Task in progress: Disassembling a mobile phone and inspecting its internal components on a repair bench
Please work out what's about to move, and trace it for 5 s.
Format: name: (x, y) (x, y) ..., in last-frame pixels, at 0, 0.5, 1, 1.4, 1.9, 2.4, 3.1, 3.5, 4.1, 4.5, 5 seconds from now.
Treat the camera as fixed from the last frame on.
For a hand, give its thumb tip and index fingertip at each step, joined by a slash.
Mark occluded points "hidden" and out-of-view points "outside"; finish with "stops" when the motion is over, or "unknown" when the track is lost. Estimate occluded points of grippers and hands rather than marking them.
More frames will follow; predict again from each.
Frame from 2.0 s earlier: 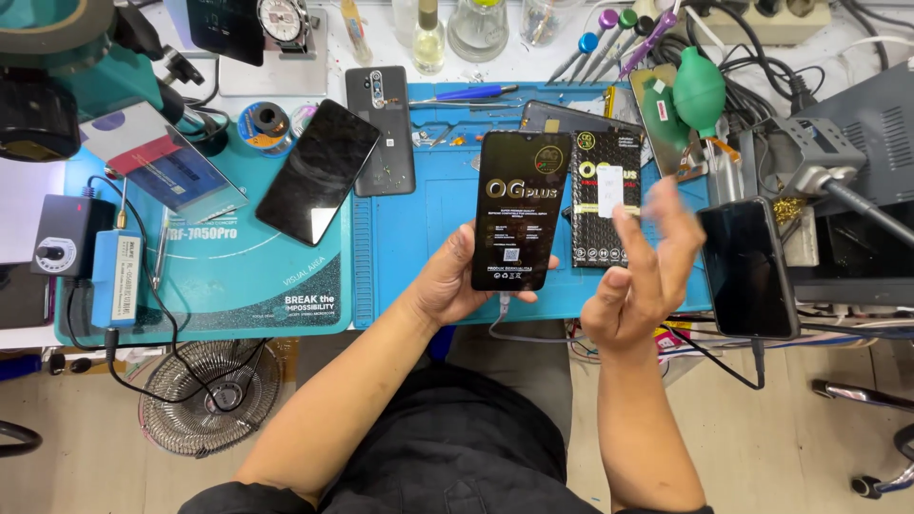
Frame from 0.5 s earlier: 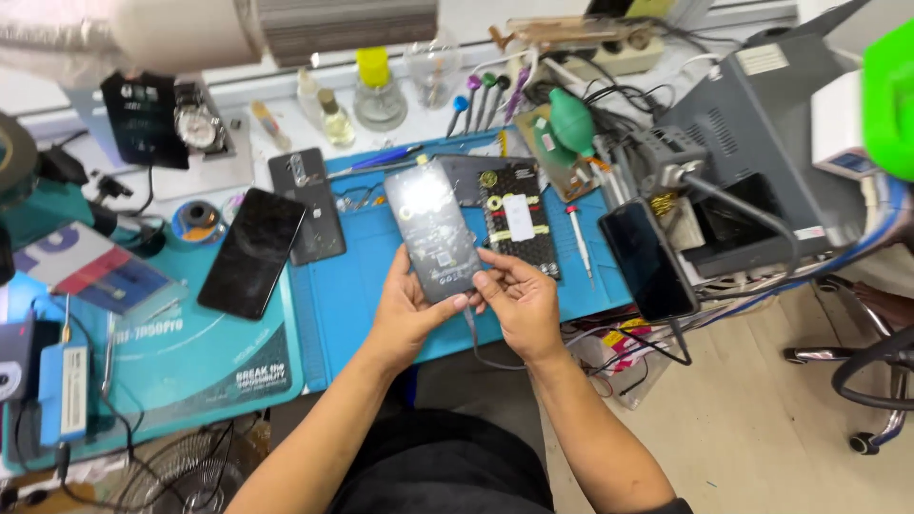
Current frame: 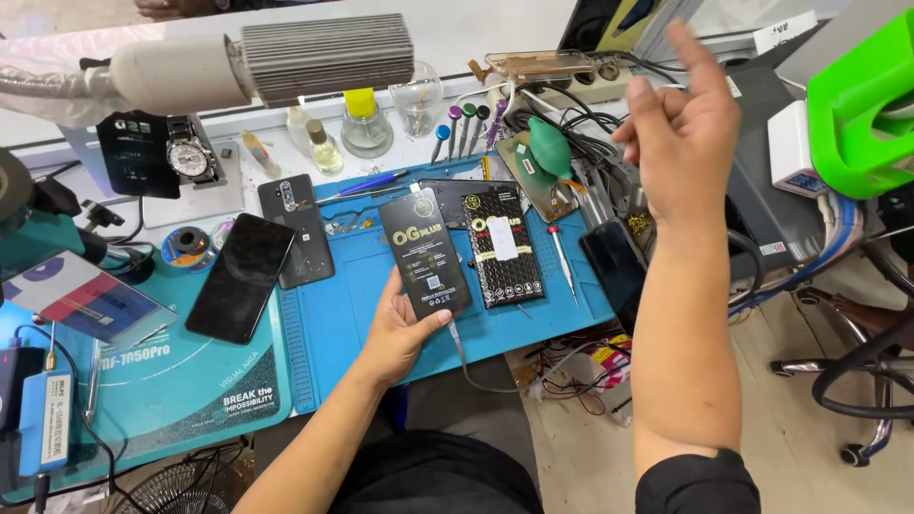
opened smartphone with OG Plus screen film: (426, 254) (431, 254) (450, 254) (444, 251) (443, 247) (446, 248) (450, 246) (446, 250) (443, 251) (450, 245) (459, 251)
left hand: (449, 311)/(425, 256) (460, 312)/(420, 248) (480, 315)/(452, 249) (474, 311)/(444, 246) (467, 310)/(422, 233) (470, 310)/(427, 235) (466, 311)/(435, 242) (463, 311)/(434, 243) (466, 323)/(434, 247) (469, 321)/(439, 244) (475, 317)/(450, 249)
right hand: (636, 81)/(672, 26) (475, 313)/(472, 275) (498, 327)/(496, 301) (492, 315)/(491, 298) (490, 298)/(488, 275) (491, 298)/(492, 275) (494, 290)/(489, 279) (488, 291)/(485, 282) (486, 296)/(482, 284) (498, 291)/(488, 281) (509, 285)/(497, 281)

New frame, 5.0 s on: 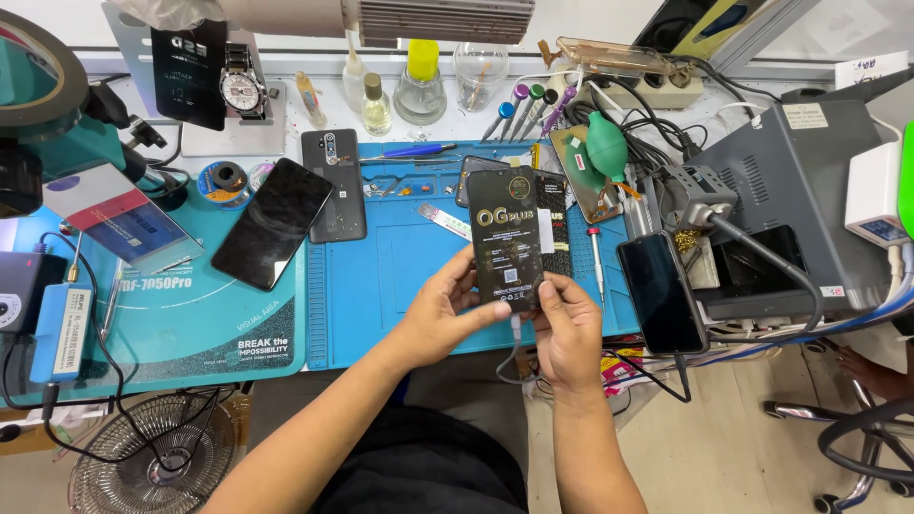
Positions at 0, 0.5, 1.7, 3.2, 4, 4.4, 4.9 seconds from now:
opened smartphone with OG Plus screen film: (506, 240) (524, 270) (722, 165) (783, 169) (791, 175) (794, 169) (774, 160)
light gray charging cable: (500, 374) (520, 376) (576, 302) (594, 287) (598, 292) (596, 294) (586, 289)
left hand: (514, 310)/(498, 236) (503, 299)/(517, 259) (480, 304)/(482, 252) (475, 300)/(481, 255) stops
right hand: (548, 284)/(536, 277) (549, 330)/(525, 277) (628, 192)/(655, 217) (660, 171)/(698, 190) (665, 176)/(705, 198) (666, 175)/(707, 200) (661, 186)/(708, 199)

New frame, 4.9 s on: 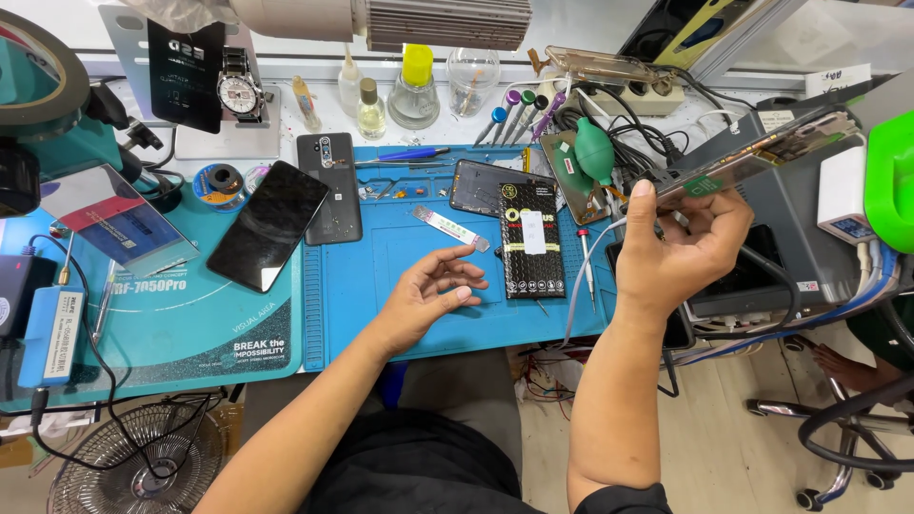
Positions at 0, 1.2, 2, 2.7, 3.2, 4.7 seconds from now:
opened smartphone with OG Plus screen film: (750, 158) (487, 253) (488, 259) (471, 259) (470, 254) (415, 278)
light gray charging cable: (577, 284) (502, 375) (500, 379) (498, 390) (498, 381) (468, 418)
left hand: (468, 292)/(474, 251) (454, 268)/(477, 251) (458, 275)/(482, 265) (458, 282)/(466, 275) (454, 272)/(467, 258) (404, 273)/(451, 230)
right hand: (646, 184)/(690, 196) (533, 276)/(483, 263) (534, 285)/(486, 265) (514, 279)/(470, 269) (514, 274)/(467, 265) (484, 264)/(437, 267)

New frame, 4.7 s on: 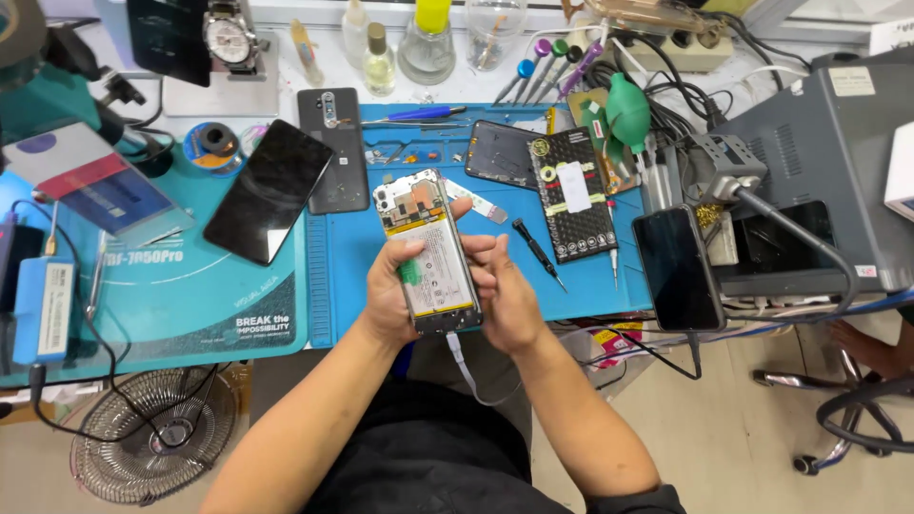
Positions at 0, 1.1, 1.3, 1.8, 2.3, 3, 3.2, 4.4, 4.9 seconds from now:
opened smartphone with OG Plus screen film: (427, 251) (410, 241) (418, 243) (432, 251) (429, 248) (430, 244) (424, 243) stops
black screen protector package: (573, 194) (573, 194) (573, 194) (569, 180) (580, 185) (579, 189) (579, 189) (641, 84) (613, 106)
left hand: (416, 247)/(467, 199) (402, 233)/(438, 191) (410, 235)/(447, 194) (436, 251)/(469, 210) (433, 246)/(463, 208) (435, 236)/(455, 217) (427, 229)/(457, 217) (419, 232)/(447, 198) (405, 228)/(450, 219)
right hand: (502, 238)/(451, 239) (679, 259)/(706, 245) (655, 233)/(695, 213) (527, 175)/(529, 182) (525, 175)/(528, 184) (517, 204)/(515, 208) (488, 234)/(491, 237) (624, 114)/(678, 84) (479, 250)/(472, 247)

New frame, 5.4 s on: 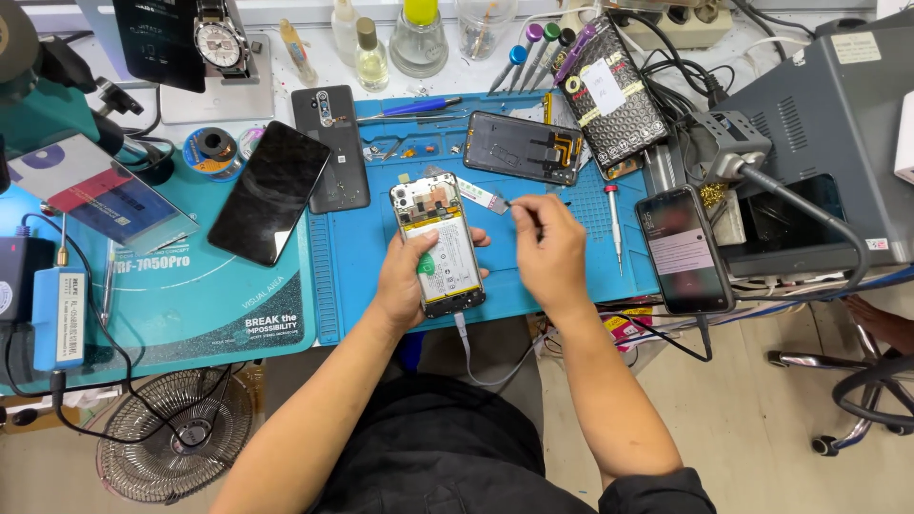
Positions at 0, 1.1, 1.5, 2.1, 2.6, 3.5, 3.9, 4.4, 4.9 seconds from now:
opened smartphone with OG Plus screen film: (437, 246) (439, 240) (436, 239) (417, 249) (397, 248) (429, 259) (422, 261) stops
blue-black Vivo back cover: (523, 148) (523, 148) (519, 156) (512, 151) (457, 174) (484, 241) (457, 261) (455, 264) (448, 265)
light gray charging cable: (480, 383) (479, 383) (477, 381) (470, 388) (472, 378) (461, 400) (460, 403) (458, 400) (462, 396)
small white phone part: (508, 204) (488, 233) stops
left hand: (438, 233)/(455, 218) (437, 228)/(388, 177) (431, 229)/(387, 174) (413, 238)/(360, 185) (389, 236)/(333, 192) (397, 229)/(448, 211) (451, 251)/(458, 251) (446, 251)/(453, 252) (444, 248)/(445, 252)
right hand: (522, 205)/(513, 209) (536, 184)/(526, 182) (552, 138)/(545, 128) (549, 130)/(540, 130) (487, 157)/(477, 158) (513, 222)/(520, 232) (486, 232)/(490, 227) (475, 224)/(485, 203) (482, 226)/(486, 208)

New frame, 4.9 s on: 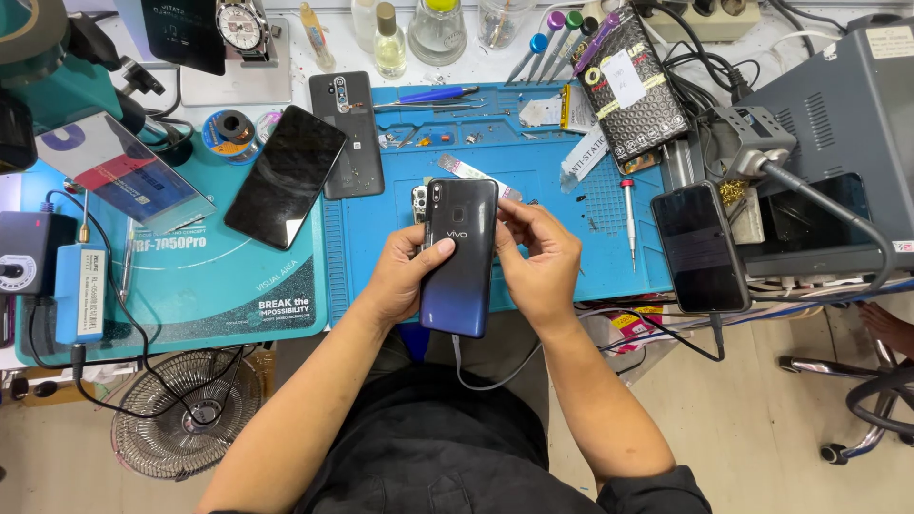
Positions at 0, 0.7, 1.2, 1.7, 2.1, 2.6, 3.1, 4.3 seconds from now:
opened smartphone with OG Plus screen film: (428, 250) (446, 251) (451, 248) (461, 251) (458, 255) (450, 249) (469, 245) (459, 244)
blue-black Vivo back cover: (460, 256) (445, 260) (445, 255) (437, 254) (451, 256) (443, 253) (437, 263) (431, 261)
light gray charging cable: (470, 387) (480, 381) (481, 381) (488, 376) (481, 383) (476, 352) (498, 358) (500, 359)
left hand: (456, 239)/(457, 243) (443, 244)/(444, 246) (441, 241)/(469, 231) (435, 239)/(469, 210) (440, 247)/(450, 239) (436, 240)/(440, 236) (442, 243)/(444, 230) (432, 241)/(432, 236)
right hand: (495, 218)/(500, 200) (475, 224)/(477, 217) (708, 250)/(741, 227) (712, 245)/(735, 222) (482, 228)/(500, 199) (465, 221)/(471, 211) (477, 219)/(502, 186) (462, 218)/(476, 200)

